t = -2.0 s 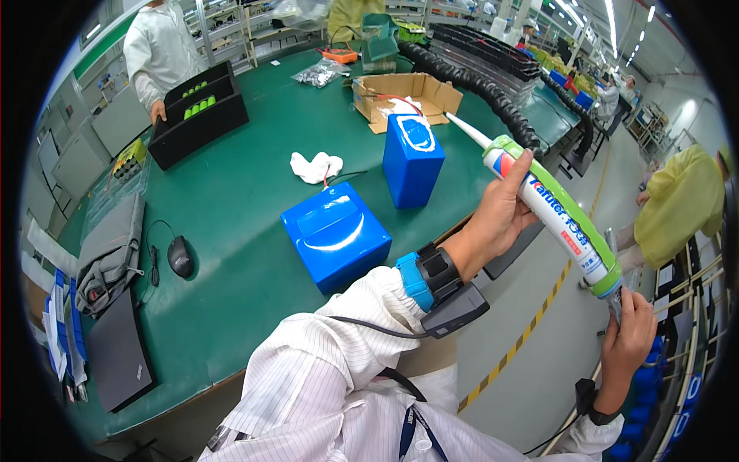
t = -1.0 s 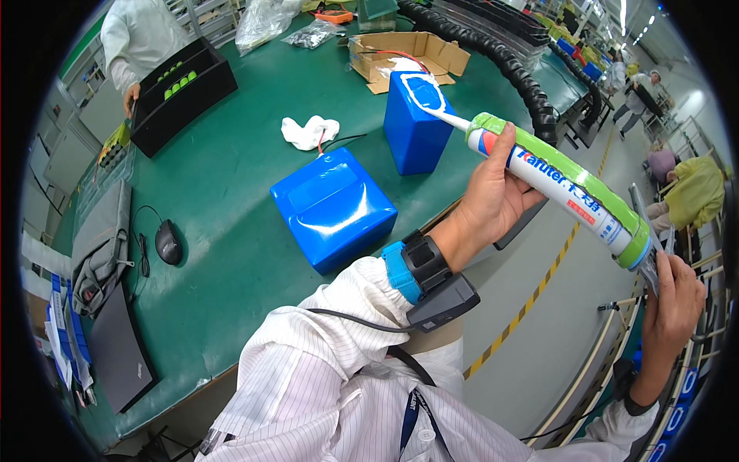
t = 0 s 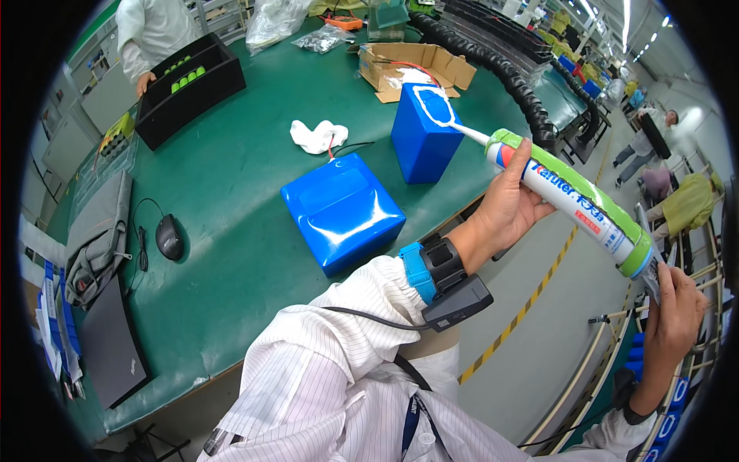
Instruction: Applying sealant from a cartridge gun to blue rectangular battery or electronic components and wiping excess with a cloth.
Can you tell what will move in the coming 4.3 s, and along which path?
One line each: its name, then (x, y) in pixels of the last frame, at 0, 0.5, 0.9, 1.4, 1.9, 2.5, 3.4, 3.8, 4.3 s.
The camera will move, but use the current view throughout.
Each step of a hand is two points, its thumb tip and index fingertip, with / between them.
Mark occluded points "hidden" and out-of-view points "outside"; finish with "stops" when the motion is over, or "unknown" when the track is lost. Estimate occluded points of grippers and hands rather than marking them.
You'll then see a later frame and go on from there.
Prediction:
caulking gun with white and green sealant cartridge: (580, 206) (578, 205) (566, 191) (568, 188) (564, 175) (573, 192) (580, 204) stops
left hand: (524, 138)/(550, 160) (521, 136)/(547, 158) (504, 123)/(534, 145) (504, 123)/(532, 143) (502, 110)/(530, 131) (509, 124)/(537, 146) (524, 138)/(547, 159) stops
right hand: (663, 294)/(669, 263) (665, 296)/(671, 265) (659, 278)/(664, 246) (663, 275)/(667, 244) (658, 262)/(663, 228) (664, 280)/(670, 248) (665, 295)/(673, 263) stops

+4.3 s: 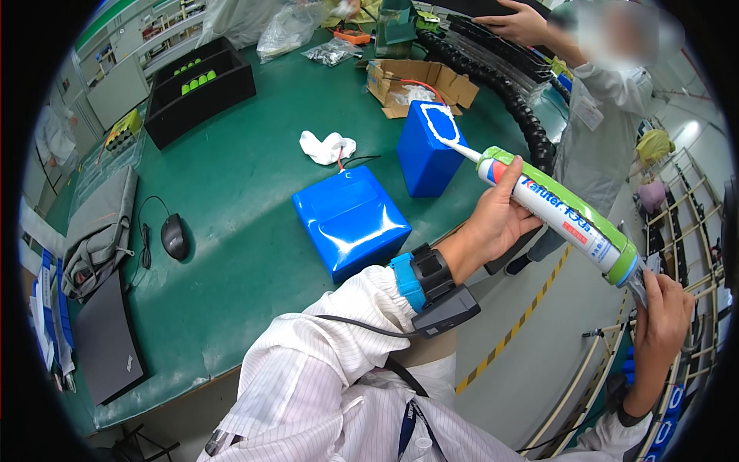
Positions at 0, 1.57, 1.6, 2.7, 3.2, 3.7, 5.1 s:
caulking gun with white and green sealant cartridge: (567, 218) (557, 225) (555, 225) (540, 202) (489, 121) (493, 133) (538, 223)
left hand: (515, 154)/(536, 179) (531, 164)/(536, 185) (532, 166)/(536, 185) (529, 186)/(509, 170) (432, 294)/(430, 278) (438, 300)/(437, 287) (549, 188)/(538, 196)
right hand: (648, 301)/(654, 271) (607, 308)/(616, 288) (606, 309)/(616, 289) (564, 288)/(560, 282) (516, 162)/(521, 161) (527, 164)/(530, 161) (556, 298)/(559, 291)

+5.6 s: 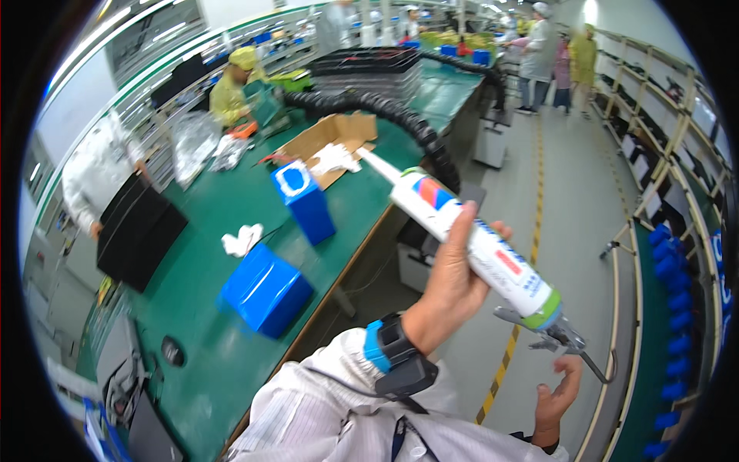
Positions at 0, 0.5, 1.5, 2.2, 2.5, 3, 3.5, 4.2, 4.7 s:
caulking gun with white and green sealant cartridge: (485, 252) (459, 312) (454, 314) (465, 305) (450, 318) (458, 320) (486, 362) (472, 355) (437, 356)
left hand: (471, 206)/(480, 219) (439, 272)/(455, 273) (319, 337)/(307, 315) (273, 282)/(260, 251) (267, 292)/(256, 260) (274, 288)/(260, 262) (412, 320)/(461, 294) (413, 332)/(428, 318) (370, 343)/(394, 329)
right hand: (536, 386)/(557, 363) (528, 381)/(534, 351) (542, 370)/(510, 367) (541, 364)/(516, 357) (529, 369)/(505, 359) (536, 377)/(509, 363) (568, 414)/(540, 401) (572, 411)/(534, 408) (558, 374)/(517, 393)

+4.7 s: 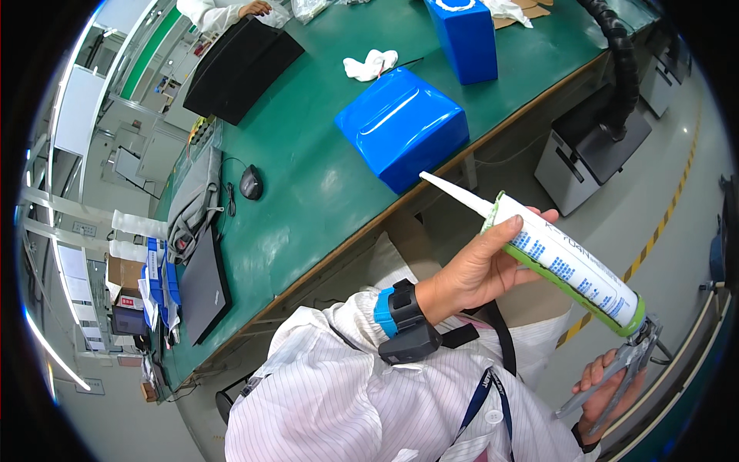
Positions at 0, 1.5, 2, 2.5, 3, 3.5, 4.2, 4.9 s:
caulking gun with white and green sealant cartridge: (570, 268) (568, 251) (566, 251) (570, 251) (571, 250) (568, 252) (574, 247) (568, 257)
right hand: (646, 363)/(608, 359) (660, 346)/(619, 352) (660, 346)/(619, 352) (658, 349)/(617, 355) (658, 350)/(617, 356) (662, 348)/(618, 357) (660, 348)/(620, 357) (653, 361)/(610, 368)

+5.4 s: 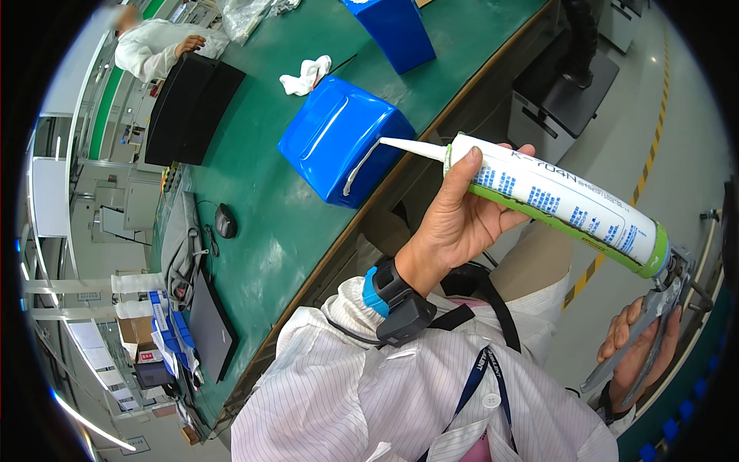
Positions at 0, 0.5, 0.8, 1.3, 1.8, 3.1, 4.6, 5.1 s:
right hand: (678, 304)/(634, 318) (683, 297)/(643, 311) (679, 305)/(638, 319) (676, 308)/(634, 321) (676, 305)/(634, 320) (678, 304)/(635, 321) (684, 293)/(642, 313) (685, 290)/(641, 313)

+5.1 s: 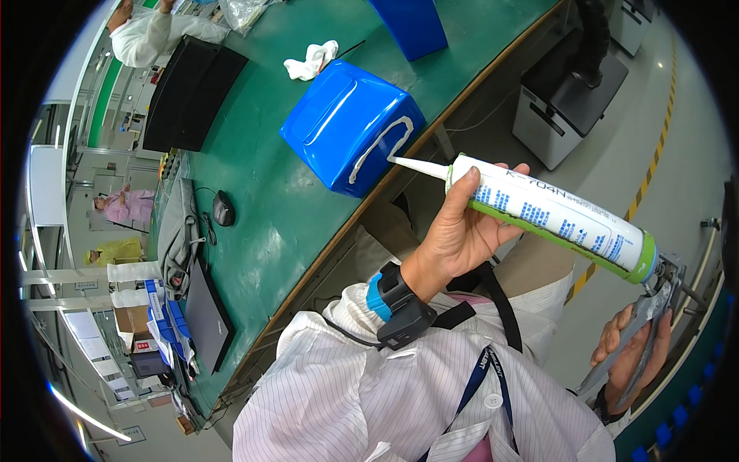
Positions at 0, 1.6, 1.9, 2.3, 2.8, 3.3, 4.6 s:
left hand: (472, 169)/(509, 166) (454, 186)/(496, 175) unknown

